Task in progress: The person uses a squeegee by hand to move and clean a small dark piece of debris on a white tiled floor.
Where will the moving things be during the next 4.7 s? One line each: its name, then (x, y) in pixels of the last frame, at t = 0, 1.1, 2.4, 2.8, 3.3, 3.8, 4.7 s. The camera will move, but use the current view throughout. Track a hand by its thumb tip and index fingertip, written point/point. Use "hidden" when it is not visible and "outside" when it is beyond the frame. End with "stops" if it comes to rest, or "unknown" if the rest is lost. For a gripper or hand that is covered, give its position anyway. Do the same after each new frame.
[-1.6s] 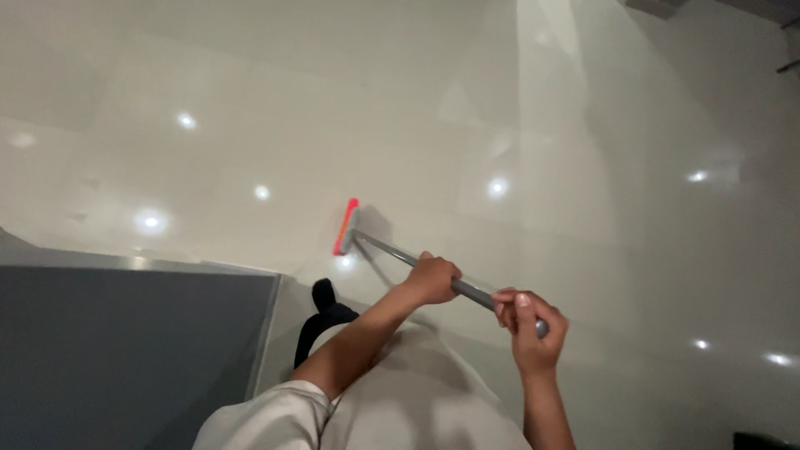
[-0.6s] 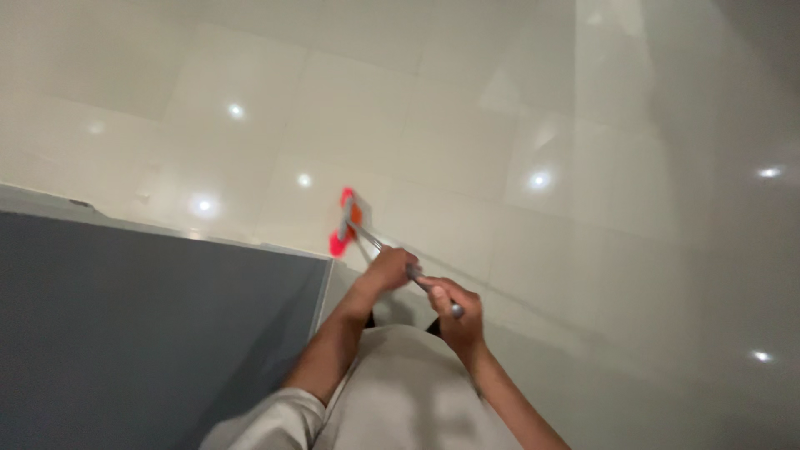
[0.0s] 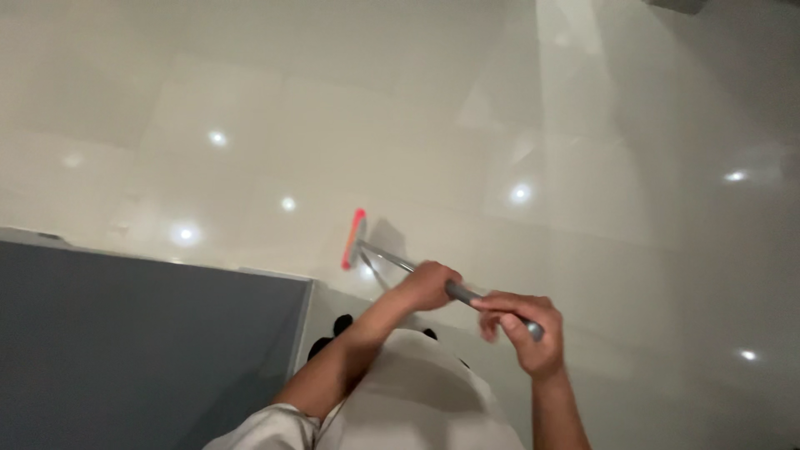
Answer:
red floor broom with long gray handle: (405, 265) (399, 249) (461, 242) (374, 242) (377, 254) (478, 242) (374, 236)
left hand: (455, 293)/(452, 292) (441, 273)/(431, 276) (488, 283)/(478, 279) (424, 249)/(423, 253) (430, 261)/(422, 263) (500, 292)/(498, 280) (427, 250)/(419, 249)
right hand: (504, 314)/(479, 301) (463, 273)/(444, 281) (473, 284)/(463, 286) (450, 245)/(432, 257) (513, 256)/(484, 265) (492, 290)/(479, 291) (477, 239)/(452, 253)

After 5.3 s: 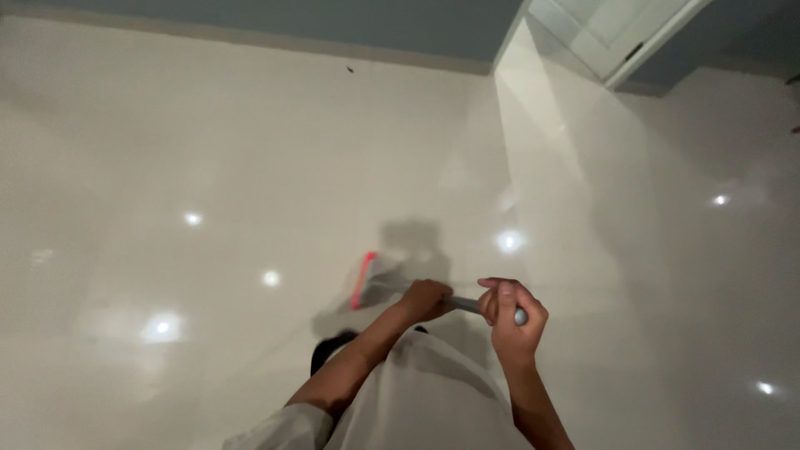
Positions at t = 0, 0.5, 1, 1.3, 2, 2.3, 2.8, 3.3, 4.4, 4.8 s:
red floor broom with long gray handle: (400, 289) (451, 271) (366, 271) (346, 271) (461, 247) (422, 241) (373, 256) (367, 257) (381, 245) (341, 249)
left hand: (454, 306)/(445, 303) (476, 305)/(471, 300) (407, 281)/(403, 280) (395, 279)/(388, 280) (478, 283)/(475, 285) (457, 268)/(456, 269) (422, 260)/(416, 262) (427, 256)/(419, 256) (439, 252)/(425, 253) (396, 249)/(385, 251)
right hand: (505, 282)/(484, 294) (471, 295)/(458, 293) (454, 264)/(435, 271) (456, 260)/(436, 267) (460, 276)/(446, 265) (462, 263)/(445, 254) (454, 253)/(436, 244) (493, 246)/(472, 228) (462, 242)/(442, 235) (455, 238)/(433, 236)

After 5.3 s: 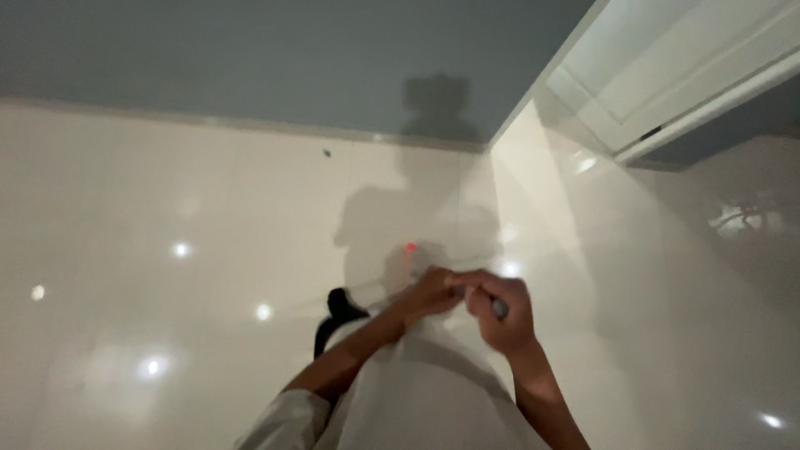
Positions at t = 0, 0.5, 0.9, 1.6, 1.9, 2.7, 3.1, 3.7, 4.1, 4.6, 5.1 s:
red floor broom with long gray handle: (418, 267) (401, 261) (360, 265) (409, 267) (424, 241) (339, 259) (391, 254) (387, 232) (339, 237) (354, 253) (401, 236)
left hand: (466, 294)/(467, 292) (452, 277)/(453, 275) (409, 268)/(401, 267) (465, 270)/(463, 269) (465, 266)/(464, 268) (396, 259)/(389, 259) (460, 259)/(452, 259) (437, 244)/(437, 241) (388, 245)/(383, 242) (413, 264)/(407, 264) (426, 271)/(427, 270)
right hand: (474, 286)/(453, 280) (464, 268)/(448, 265) (444, 249)/(426, 252) (480, 263)/(456, 258) (451, 265)/(432, 257) (456, 238)/(433, 242) (492, 247)/(468, 243) (454, 244)/(435, 244) (422, 239)/(405, 241) (433, 253)/(412, 243) (395, 259)/(372, 254)

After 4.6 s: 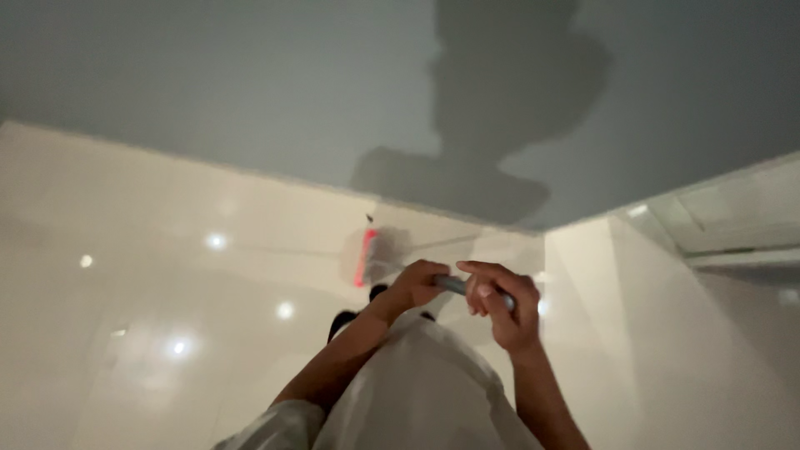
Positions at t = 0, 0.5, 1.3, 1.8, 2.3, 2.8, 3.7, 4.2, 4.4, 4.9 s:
red floor broom with long gray handle: (396, 266) (443, 257) (369, 243) (419, 245) (432, 247) (372, 253) (440, 252) (404, 258) (376, 264) (361, 268)
left hand: (446, 286)/(441, 285) (459, 295)/(459, 295) (416, 258)/(408, 259) (463, 275)/(475, 268) (450, 282)/(443, 284) (406, 266)/(403, 265) (456, 287)/(453, 287) (437, 283)/(438, 278) (412, 280)/(412, 277) (409, 277)/(406, 275)
right hand: (483, 278)/(464, 265) (442, 278)/(422, 270) (452, 265)/(432, 266) (493, 265)/(470, 256) (462, 267)/(445, 257) (463, 266)/(445, 266) (447, 282)/(427, 275) (476, 274)/(458, 270) (458, 269)/(442, 268) (474, 261)/(454, 262)

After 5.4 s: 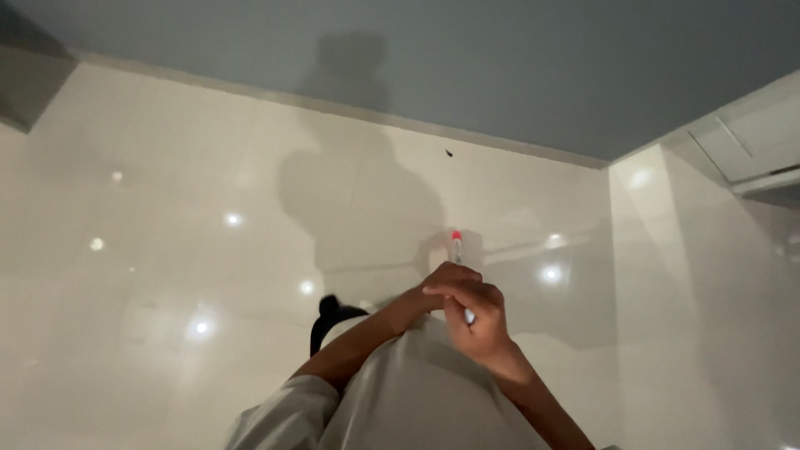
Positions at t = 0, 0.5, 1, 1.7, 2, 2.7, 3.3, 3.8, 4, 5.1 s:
red floor broom with long gray handle: (458, 256) (412, 262) (366, 259) (455, 264) (422, 260) (355, 258) (398, 262) (411, 262) (393, 269) (427, 288)
left hand: (471, 298)/(463, 293) (452, 280)/(455, 275) (420, 266)/(408, 276) (480, 297)/(477, 298) (457, 284)/(458, 279) (404, 262)/(397, 270) (449, 276)/(451, 272) (446, 285)/(441, 284) (432, 284)/(435, 281) (475, 307)/(483, 301)
right hand: (452, 294)/(435, 289) (480, 274)/(462, 268) (469, 272)/(448, 273) (446, 291)/(432, 278) (458, 276)/(443, 266) (449, 268)/(431, 268) (466, 272)/(446, 269) (449, 278)/(433, 273) (458, 277)/(444, 274) (485, 286)/(469, 292)

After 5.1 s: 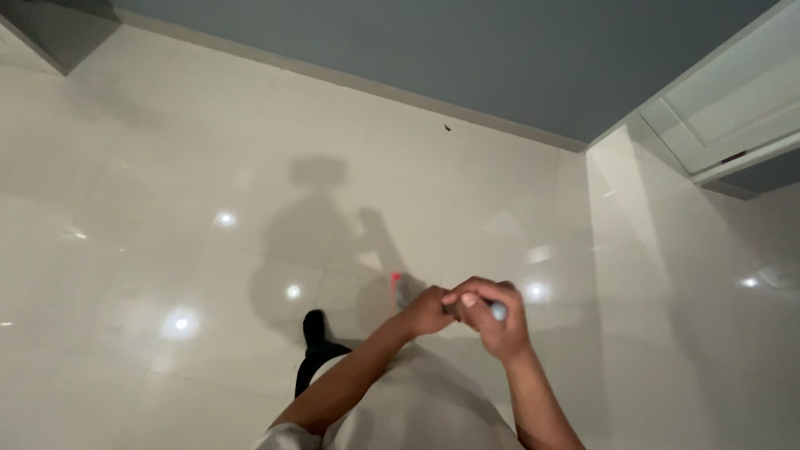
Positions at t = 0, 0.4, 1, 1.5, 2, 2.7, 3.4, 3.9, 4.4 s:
red floor broom with long gray handle: (409, 295) (447, 303) (347, 292) (390, 291) (462, 301) (384, 296) (406, 291) (438, 295) (389, 298)
left hand: (458, 313)/(465, 307) (449, 310)/(452, 309) (392, 304)/(387, 300) (439, 312)/(436, 311) (455, 336)/(456, 340) (428, 310)/(428, 301) (450, 319)/(448, 315) (459, 335)/(456, 336) (425, 320)/(425, 314)
right hand: (464, 292)/(449, 299) (435, 286)/(423, 278) (433, 296)/(414, 290) (454, 307)/(434, 304) (425, 311)/(431, 326) (460, 296)/(449, 313) (459, 304)/(451, 313) (446, 304)/(436, 301) (464, 303)/(448, 301)

